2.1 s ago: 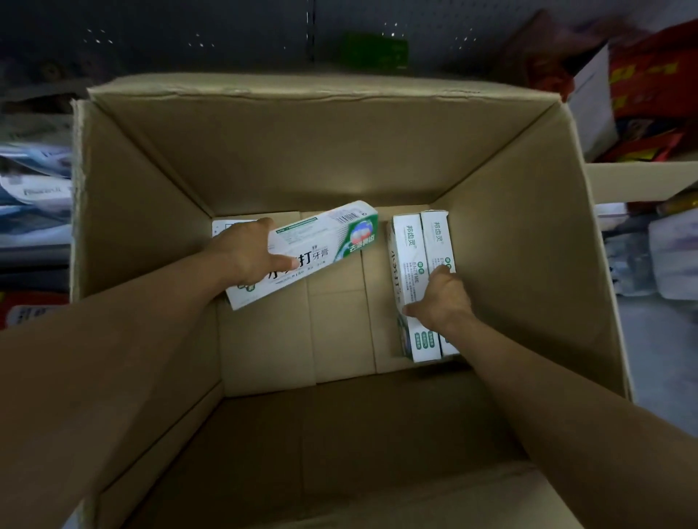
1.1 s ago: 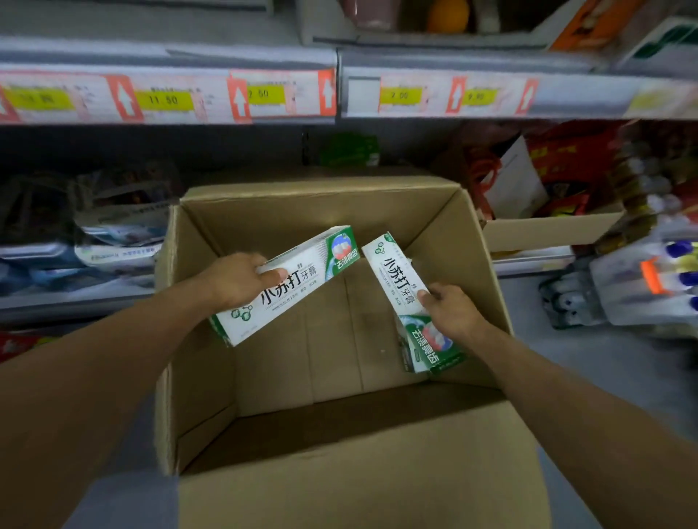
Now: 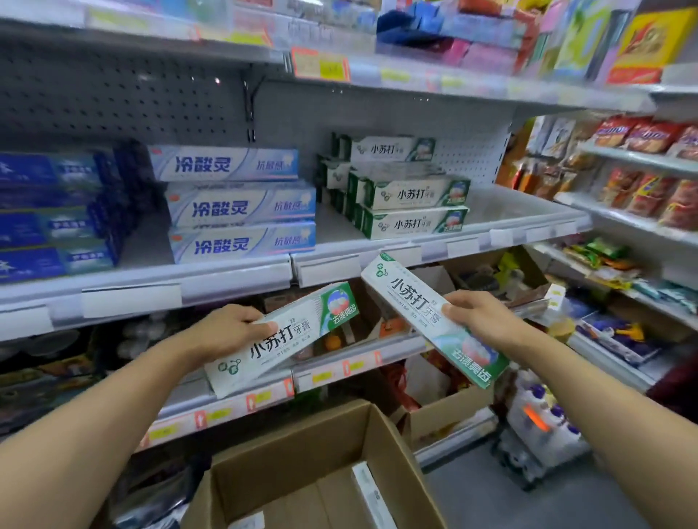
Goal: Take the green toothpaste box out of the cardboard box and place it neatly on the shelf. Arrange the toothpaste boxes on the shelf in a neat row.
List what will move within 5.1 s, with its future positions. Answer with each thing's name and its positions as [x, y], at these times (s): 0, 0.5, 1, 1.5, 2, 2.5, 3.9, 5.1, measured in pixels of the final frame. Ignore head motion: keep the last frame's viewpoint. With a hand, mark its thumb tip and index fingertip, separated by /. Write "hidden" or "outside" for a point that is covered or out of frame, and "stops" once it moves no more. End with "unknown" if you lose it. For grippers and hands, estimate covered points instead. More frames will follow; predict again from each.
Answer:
green and white toothpaste box: [284, 338] [321, 245] [363, 179] [384, 157] [412, 162] [409, 161] hidden hidden
green and white toothpaste box: [434, 317] [474, 202] [425, 156] [412, 158] [406, 142] [406, 142] hidden hidden
green and white toothpaste box: [374, 500] [374, 500] [374, 500] [374, 500] [374, 500] [374, 500] [374, 500] [377, 518]
left hand: [278, 326]/[273, 339] [319, 232]/[313, 232] [379, 154]/[354, 168] [400, 139]/[371, 141] [416, 152]/[407, 138] [394, 162]/[396, 130] [303, 506]/[306, 469] [352, 499]/[362, 472]
right hand: [441, 307]/[430, 310] [478, 191]/[468, 197] [429, 144]/[420, 140] [423, 144]/[414, 132] [471, 160]/[473, 144] [473, 181]/[476, 161] [377, 499]/[379, 479] [375, 514]/[378, 484]

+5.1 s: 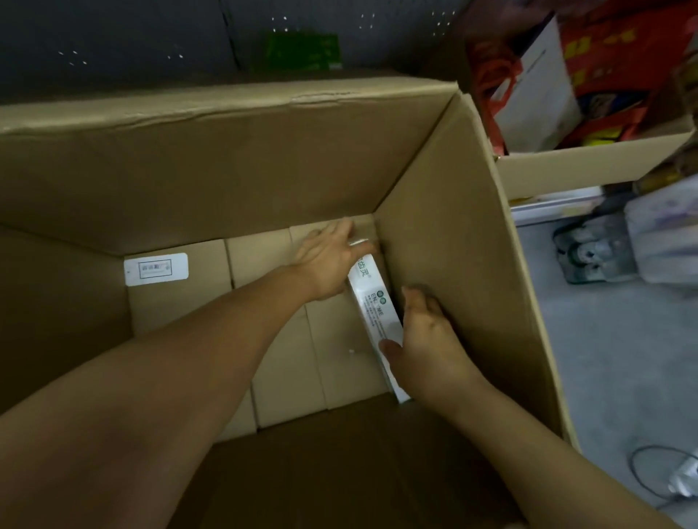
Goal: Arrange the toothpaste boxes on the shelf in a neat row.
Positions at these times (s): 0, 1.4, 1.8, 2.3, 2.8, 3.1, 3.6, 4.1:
green and white toothpaste box: [381, 319] [294, 312] [417, 278] hidden hidden hidden hidden hidden
left hand: [345, 278]/[374, 242] [210, 318]/[226, 251] unknown
right hand: [382, 333]/[401, 281] [307, 284]/[328, 282] unknown

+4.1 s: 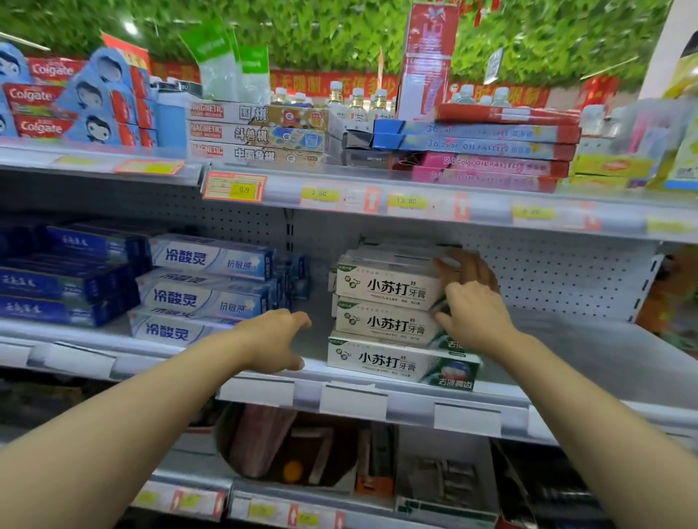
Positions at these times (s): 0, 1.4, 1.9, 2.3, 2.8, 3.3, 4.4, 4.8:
left hand: [305, 360]/[313, 318] [357, 358]/[349, 336] [356, 339]/[338, 289] [365, 339]/[334, 274] [343, 288]/[332, 265] [349, 299]/[338, 266] [357, 351]/[348, 330] [365, 344]/[341, 286]
right hand: [431, 307]/[439, 261] [446, 369]/[484, 316] [449, 347]/[492, 302] [430, 336]/[489, 287] [439, 302]/[501, 277] [455, 294]/[497, 275] [442, 366]/[474, 319] [437, 357]/[492, 301]

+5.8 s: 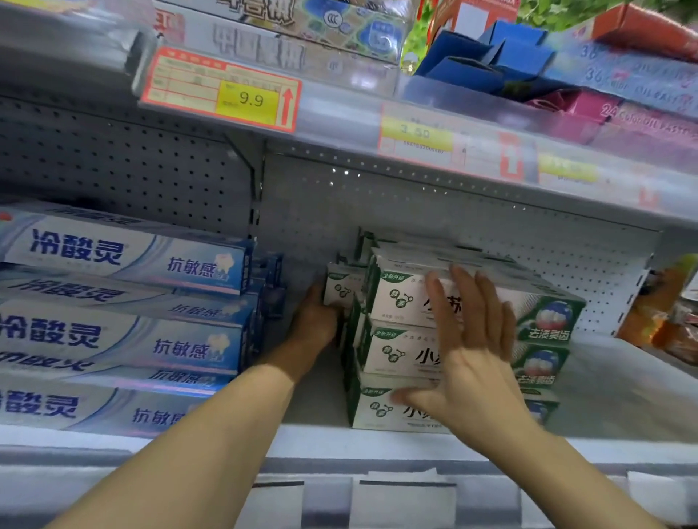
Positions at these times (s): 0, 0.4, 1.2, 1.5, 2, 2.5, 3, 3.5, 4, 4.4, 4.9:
left hand: [340, 308]/[337, 283] [355, 297]/[355, 278] [351, 277]/[344, 266] [384, 291]/[356, 267] [515, 379]/[569, 277] [494, 427]/[495, 290] [515, 424]/[515, 291] [524, 425]/[516, 290] [524, 424]/[523, 289] [516, 423]/[524, 290] [517, 424]/[522, 288]
right hand: [385, 408]/[429, 276] [385, 405]/[426, 274] [422, 367]/[477, 281] [487, 367]/[531, 290] [591, 356]/[612, 291] [561, 326]/[569, 292] [535, 297]/[531, 273] [537, 278]/[520, 263] [519, 285]/[506, 262] [508, 330]/[488, 319] [524, 334]/[510, 278]

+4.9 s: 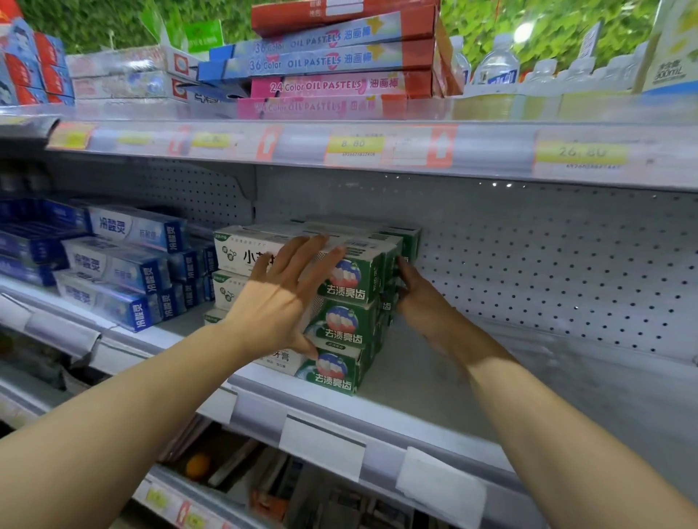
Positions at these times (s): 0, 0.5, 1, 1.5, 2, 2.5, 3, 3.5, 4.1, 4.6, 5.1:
left hand: [314, 370]/[334, 250] [309, 358]/[329, 246] [263, 349]/[282, 238] [232, 356]/[246, 258] [241, 341]/[234, 248] [233, 268]/[239, 249] [244, 264]/[249, 252] [240, 242]/[260, 237] [246, 263]/[260, 263] [277, 258]/[290, 263] [289, 259]/[306, 271]
right hand: [381, 304]/[392, 252] [346, 285]/[378, 259] [319, 368]/[381, 273] [319, 361]/[365, 298] [322, 357]/[375, 281] [299, 292]/[364, 274] [313, 275]/[377, 252] [339, 266]/[399, 266] [224, 256]/[276, 222] [225, 270]/[266, 222] [225, 272]/[268, 227]

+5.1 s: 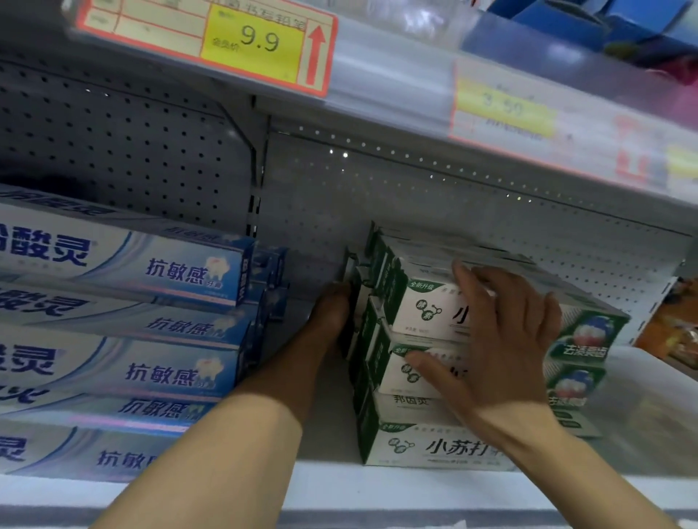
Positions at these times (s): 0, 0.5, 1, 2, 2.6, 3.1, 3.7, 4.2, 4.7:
left hand: [348, 283]/[363, 296] [352, 275]/[368, 289] [342, 279]/[361, 294] [348, 278]/[359, 285] [369, 286]/[350, 301] [504, 370]/[430, 391] [619, 411]/[666, 311] [560, 383]/[583, 305] [589, 306]/[572, 259]
right hand: [403, 346]/[453, 266] [380, 359]/[435, 260] [404, 463]/[433, 295] [423, 410]/[456, 294] [583, 389]/[617, 328] [620, 392]/[642, 332] [570, 361]/[564, 306] [519, 328]/[515, 272] [504, 305]/[498, 258]

